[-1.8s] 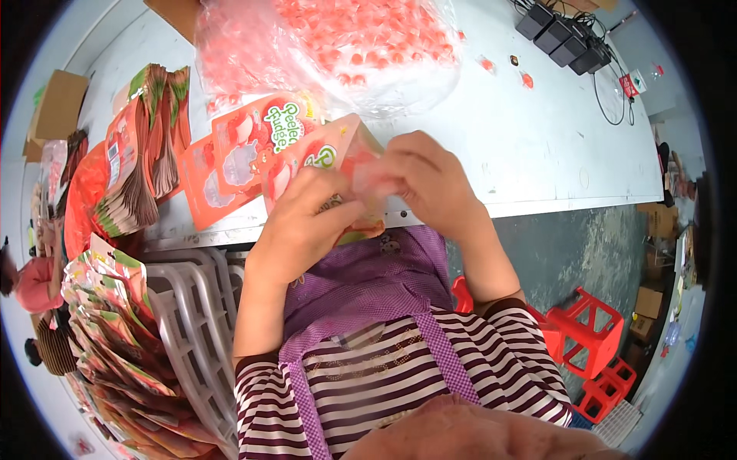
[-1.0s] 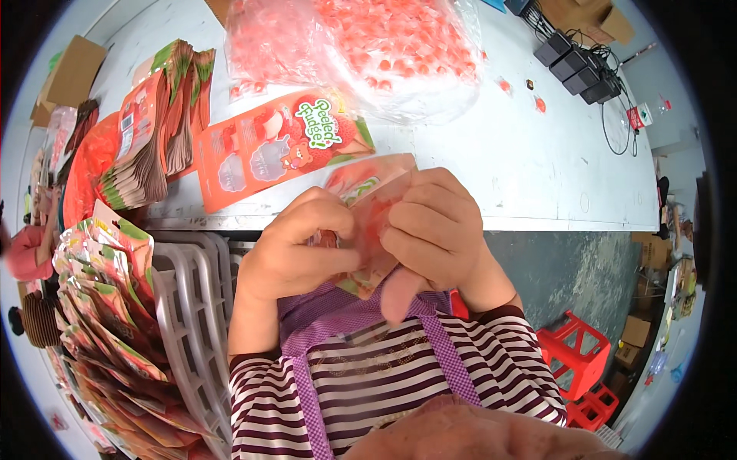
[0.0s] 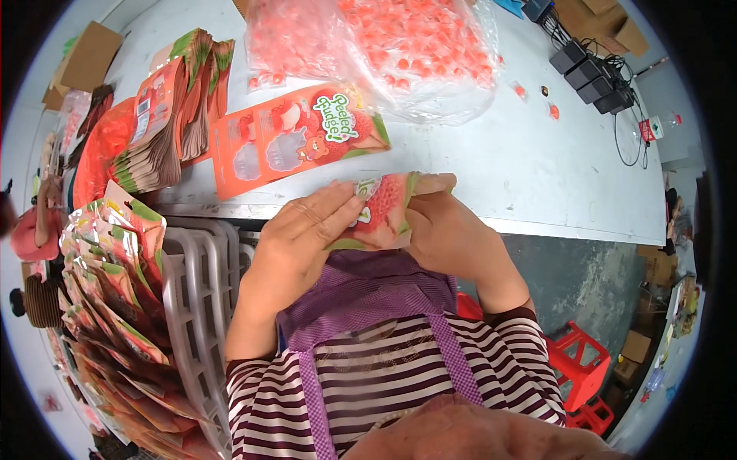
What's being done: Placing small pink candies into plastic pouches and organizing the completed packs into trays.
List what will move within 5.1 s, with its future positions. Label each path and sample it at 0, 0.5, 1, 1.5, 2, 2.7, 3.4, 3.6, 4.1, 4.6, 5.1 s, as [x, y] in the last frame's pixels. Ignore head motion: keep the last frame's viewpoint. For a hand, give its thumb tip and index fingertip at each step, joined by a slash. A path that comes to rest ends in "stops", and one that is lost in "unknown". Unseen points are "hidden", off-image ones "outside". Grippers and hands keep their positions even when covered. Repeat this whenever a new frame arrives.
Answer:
pink printed candy pouch: [371, 214] [343, 218] [342, 228] [346, 245] [336, 263] hidden hidden hidden hidden hidden hidden
pink printed candy pouch: [299, 135] [299, 135] [299, 135] [299, 135] [299, 135] [299, 135] [299, 135] [301, 130] [311, 169] [333, 178] [321, 176]
left hand: [334, 236]/[352, 200] [316, 249]/[313, 230] [307, 233]/[303, 221] [330, 254]/[327, 239] [326, 292]/[313, 245] unknown
right hand: [390, 244]/[402, 230] [389, 217]/[393, 202] [395, 213]/[398, 199] [369, 243]/[375, 226] [385, 237]/[386, 231] [365, 182]/[345, 192] [335, 192]/[327, 201] [324, 171]/[319, 155] [342, 203]/[329, 173] [383, 150]/[401, 117] [376, 162]/[375, 153]

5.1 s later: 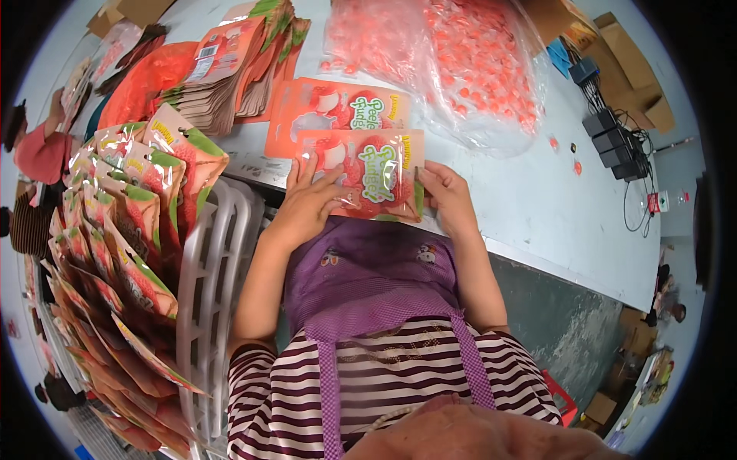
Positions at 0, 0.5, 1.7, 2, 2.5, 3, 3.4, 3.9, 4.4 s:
pink printed candy pouch: [360, 174] [334, 167] [316, 177] stops
handful of wrapped pink candies: hidden hidden hidden hidden hidden hidden hidden [471, 184] [464, 165]
left hand: [338, 206]/[347, 194] [388, 205]/[376, 196] [361, 182]/[353, 177] [362, 188]/[354, 181] [358, 184]/[351, 176] stops
right hand: [424, 172]/[422, 164] [383, 212]/[395, 208] [472, 97]/[488, 77] [460, 61]/[472, 50] [488, 142]/[489, 133] [492, 219]/[506, 206] [466, 224]/[494, 203] [442, 204]/[455, 182] [460, 194]/[483, 174]

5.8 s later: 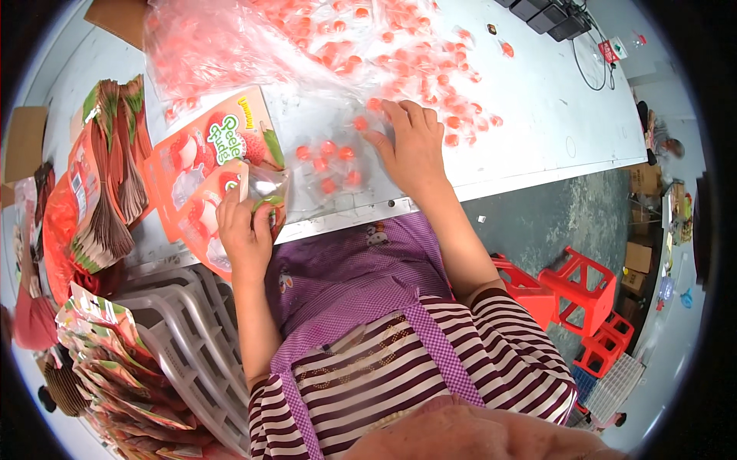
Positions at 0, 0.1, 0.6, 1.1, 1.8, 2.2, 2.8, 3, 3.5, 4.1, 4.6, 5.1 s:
pink printed candy pouch: [230, 215] [230, 215] [231, 215] [230, 216] [227, 216] [226, 215] [228, 215] [226, 215] [230, 215] [229, 215] [234, 212] [250, 204]
handful of wrapped pink candies: [328, 164] [328, 164] [328, 164] [328, 164] [328, 164] [328, 164] [328, 164] [328, 164] [343, 153] [328, 154] [320, 154] [300, 159]
left hand: [264, 207]/[253, 203] [264, 207]/[253, 203] [264, 207]/[253, 204] [262, 207]/[253, 203] [261, 208]/[251, 202] [261, 208]/[250, 203] [258, 206]/[250, 202] [260, 208]/[250, 204] [262, 206]/[252, 202] [265, 203]/[254, 199] [265, 204]/[257, 194] [287, 195]/[274, 190]
right hand: [371, 137]/[385, 107] [367, 141]/[378, 110] [385, 121]/[392, 94] [378, 128]/[382, 106] [416, 153]/[427, 130] [436, 142]/[457, 121] [451, 151]/[465, 135] [428, 148]/[442, 120] [378, 176]/[381, 130] [342, 165]/[335, 125] [350, 138]/[353, 129] [312, 97]/[303, 107]

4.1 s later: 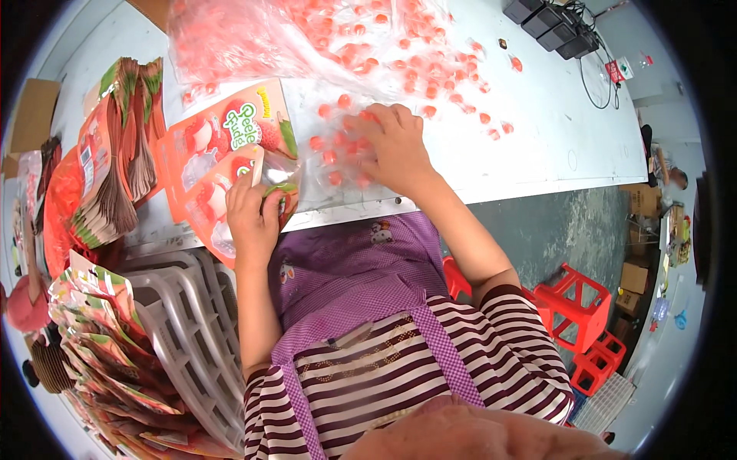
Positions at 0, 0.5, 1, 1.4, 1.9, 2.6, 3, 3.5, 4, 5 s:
pink printed candy pouch: [238, 201] [243, 199] [260, 192] [256, 187] [253, 180] [250, 190] [252, 196] [253, 176] [246, 180] [258, 161]
handful of wrapped pink candies: [346, 146] [338, 140] [324, 137] [313, 143] [308, 151] hidden hidden hidden hidden hidden
small handful of wrapped pink candies: hidden hidden hidden hidden hidden [328, 115] [328, 115] [328, 115] [328, 115] [331, 142]
left hand: [275, 193]/[264, 188] [275, 194]/[268, 183] [298, 186]/[286, 179] [294, 175]/[285, 170] [297, 176]/[292, 166] [293, 176]/[289, 169] [287, 184]/[280, 183] [254, 162]/[245, 161] [231, 175]/[223, 175] [249, 168]/[249, 165]
right hand: [353, 163]/[350, 123] [363, 137]/[367, 129] [334, 92]/[323, 101] [316, 113]/[310, 118] [316, 122]/[310, 119] [307, 150]/[299, 139] [312, 216]/[300, 177] [259, 199]/[271, 152] [271, 210]/[272, 187] [321, 168]/[323, 148]

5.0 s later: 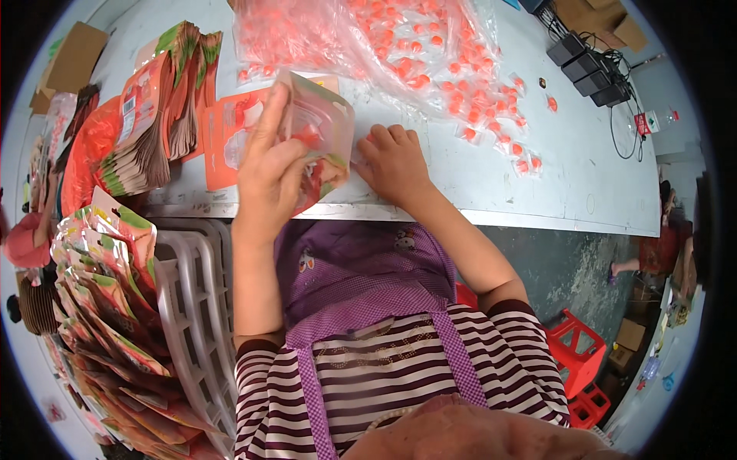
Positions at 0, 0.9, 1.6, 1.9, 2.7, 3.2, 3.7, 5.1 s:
pink printed candy pouch: [309, 144] [317, 158] [309, 169] [309, 170] [331, 212] [332, 231] [336, 241] [347, 224]
small handful of wrapped pink candies: [374, 144] [384, 126] [367, 140] [366, 146] hidden hidden hidden hidden
left hand: [298, 148]/[300, 146] [353, 158]/[352, 151] [347, 155]/[347, 148] [344, 157]/[344, 150] [338, 192]/[335, 192] [331, 234]/[324, 234] [344, 261]/[337, 263] [296, 232]/[286, 223]
right hand: [358, 168]/[363, 150] [405, 97]/[378, 109] [377, 129]/[372, 125] [384, 142]/[370, 135] [352, 252]/[342, 196] [370, 256]/[350, 240] [366, 280]/[345, 268] [412, 183]/[410, 186]

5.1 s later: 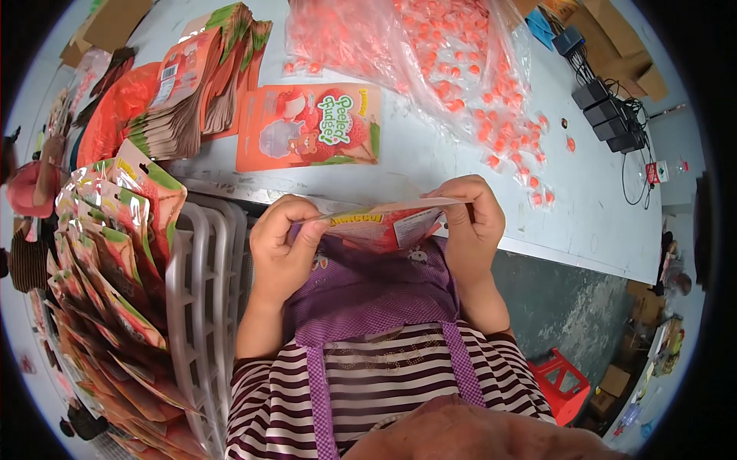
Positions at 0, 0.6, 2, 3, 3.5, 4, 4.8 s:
pink printed candy pouch: [378, 223] [368, 224] [347, 269] hidden [95, 438] [88, 389] [90, 394]
left hand: [326, 223]/[318, 213] [335, 221]/[328, 208] [331, 284]/[323, 273] unknown
right hand: [444, 195]/[440, 198] [418, 207]/[426, 197] [404, 250]/[389, 246] [349, 186]/[338, 177] [327, 199]/[319, 197] [306, 230]/[301, 228] [328, 197]/[326, 192]

